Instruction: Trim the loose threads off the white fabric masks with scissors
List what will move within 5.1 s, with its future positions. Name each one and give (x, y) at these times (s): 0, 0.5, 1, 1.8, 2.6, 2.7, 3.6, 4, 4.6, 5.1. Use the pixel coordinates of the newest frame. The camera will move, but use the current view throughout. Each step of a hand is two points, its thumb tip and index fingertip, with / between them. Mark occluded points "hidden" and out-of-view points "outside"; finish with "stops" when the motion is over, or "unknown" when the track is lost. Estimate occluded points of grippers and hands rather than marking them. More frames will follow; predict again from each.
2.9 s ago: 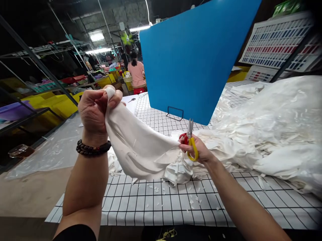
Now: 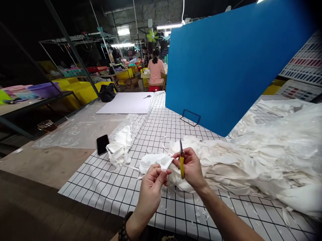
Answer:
red and yellow scissors: (182, 159) (200, 174) (195, 180) (197, 185) (198, 184) (214, 180) (238, 176) (236, 177) (217, 170) (214, 174)
white fabric mask: (155, 163) (160, 161) (160, 160) (161, 162) (161, 161) (162, 159) (136, 152) stops
white fabric mask: hidden hidden hidden hidden hidden hidden (213, 163) (215, 161) (212, 159) (211, 156)
left hand: (167, 171)/(169, 174) (174, 170)/(176, 177) (177, 176)/(181, 181) (179, 178)/(183, 185) (175, 176)/(180, 181) (162, 164)/(166, 167) (205, 171)/(198, 164) (209, 173)/(202, 173) (202, 173)/(194, 166) (208, 176)/(199, 168)
right hand: (172, 160)/(181, 156) (189, 178)/(199, 171) (189, 187)/(198, 178) (192, 188)/(205, 185) (191, 191)/(204, 184) (201, 183)/(212, 179) (227, 170)/(234, 173) (226, 173)/(235, 177) (210, 171)/(217, 167) (208, 176)/(215, 172)

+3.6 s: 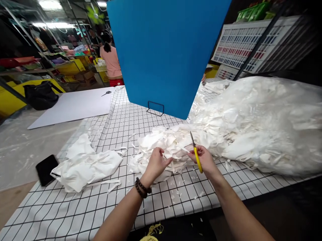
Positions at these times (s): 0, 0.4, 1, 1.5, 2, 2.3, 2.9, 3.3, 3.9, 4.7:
red and yellow scissors: (196, 153) (195, 154) (179, 155) (175, 161) (176, 164) (178, 163) (184, 165) (197, 174) (194, 175) (192, 175)
white fabric mask: (177, 149) (178, 146) (174, 146) (172, 145) (172, 145) (175, 146) (178, 144) (184, 146) (185, 149) (184, 149)
left hand: (172, 158)/(166, 153) (175, 159)/(171, 160) (167, 163)/(161, 157) (171, 164)/(165, 159) (171, 166)/(169, 167) (173, 165)/(173, 170) (174, 165)/(173, 172) (177, 166)/(180, 169) (177, 169)/(180, 175) (176, 170)/(180, 176)
right hand: (187, 151)/(193, 151) (188, 153)/(195, 153) (174, 158)/(179, 152) (171, 164)/(176, 158) (177, 163)/(177, 160) (178, 164)/(179, 159) (175, 166)/(183, 160) (195, 182)/(199, 171) (191, 182)/(197, 174) (189, 179)/(199, 175)

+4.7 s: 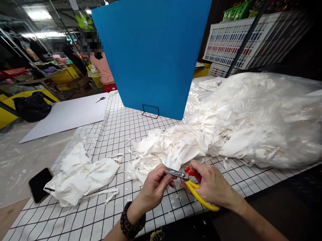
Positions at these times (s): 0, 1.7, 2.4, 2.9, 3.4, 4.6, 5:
red and yellow scissors: (189, 179) (191, 185) (172, 170) (161, 162) (152, 168) (158, 178) (159, 180)
white fabric mask: (178, 153) (124, 175) (120, 177) (118, 179) (120, 174) stops
left hand: (171, 175)/(175, 181) (154, 180)/(162, 192) unknown
right hand: (185, 184)/(195, 178) (180, 198)/(182, 186) unknown

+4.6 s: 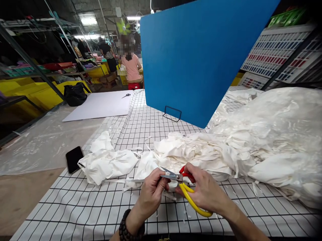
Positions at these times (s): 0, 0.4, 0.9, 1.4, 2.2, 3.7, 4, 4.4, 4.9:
red and yellow scissors: (183, 181) (184, 184) (185, 185) (193, 183) (169, 175) (183, 167) (193, 176) (166, 157) (175, 173)
white fabric mask: (148, 167) (149, 167) (148, 167) (150, 167) (136, 166) (141, 166) (107, 163) (112, 164) (112, 164)
white fabric mask: hidden hidden hidden hidden hidden hidden (166, 171) (165, 171) (166, 159)
left hand: (167, 178)/(171, 182) (168, 179)/(171, 185) (167, 180)/(171, 186) (164, 177)/(169, 183) (153, 168)/(155, 174) (152, 171)/(153, 178) (90, 146)/(95, 150) (150, 161)/(147, 163) (168, 162)/(166, 162)
right hand: (178, 190)/(187, 179) (177, 189)/(189, 183) (181, 189)/(192, 185) (182, 190)/(192, 181) (162, 185)/(171, 172) (172, 180)/(178, 168) (189, 179)/(193, 176) (167, 160)/(170, 157) (173, 172)/(176, 168)

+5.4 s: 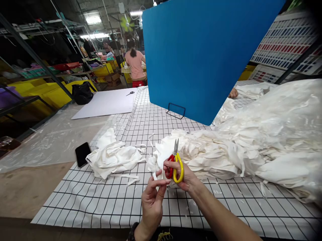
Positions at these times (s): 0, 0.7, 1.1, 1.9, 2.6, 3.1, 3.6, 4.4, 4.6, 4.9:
red and yellow scissors: (175, 163) (171, 163) (175, 169) (189, 156) (195, 159) (196, 178) (196, 180) (197, 186) (197, 186) (203, 183)
white fabric mask: (163, 157) (160, 161) (162, 161) (177, 163) (171, 167) (167, 160) (166, 160) (166, 161) stops
left hand: (164, 185)/(166, 183) (161, 184)/(159, 180) (169, 183)/(169, 188) (178, 166)/(184, 175) (169, 164)/(173, 170) (176, 172)/(179, 178) (177, 174)/(181, 180) (178, 179)/(182, 187) stops
right hand: (164, 163)/(165, 165) (161, 171)/(168, 164) (168, 176)/(174, 167) (182, 159)/(188, 150) (184, 168)/(192, 158) (190, 190)/(199, 177) (189, 188)/(200, 179) (191, 190)/(202, 185) (190, 193)/(204, 187) (194, 193)/(202, 182)

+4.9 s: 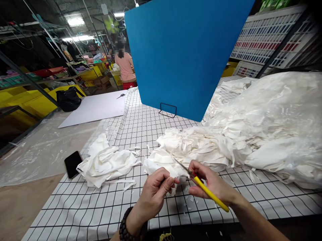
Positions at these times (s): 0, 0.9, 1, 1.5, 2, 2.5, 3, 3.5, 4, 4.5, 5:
red and yellow scissors: (197, 179) (177, 140) (179, 142) (180, 156) (170, 172) (183, 176) (168, 167) (178, 174) (176, 177) stops
white fabric mask: (160, 163) (151, 160) (151, 161) (148, 165) (147, 165) (151, 164) (147, 165) (145, 166) (149, 165) stops
left hand: (172, 179)/(177, 185) (116, 170)/(121, 175) (118, 171)/(119, 172) (161, 170)/(170, 181) (161, 170)/(166, 175) (162, 168)/(166, 169) (156, 170)/(160, 176) (158, 168)/(161, 174) (160, 172)/(164, 179) stops
right hand: (189, 190)/(196, 178) (173, 141)/(178, 138) (173, 142)/(178, 140) (179, 160)/(182, 153) (171, 176)/(171, 169) (173, 174)/(176, 167) (159, 168)/(167, 161) (174, 182)/(181, 172) (170, 185)/(178, 173) (175, 183)/(183, 177) (173, 185)/(182, 177)

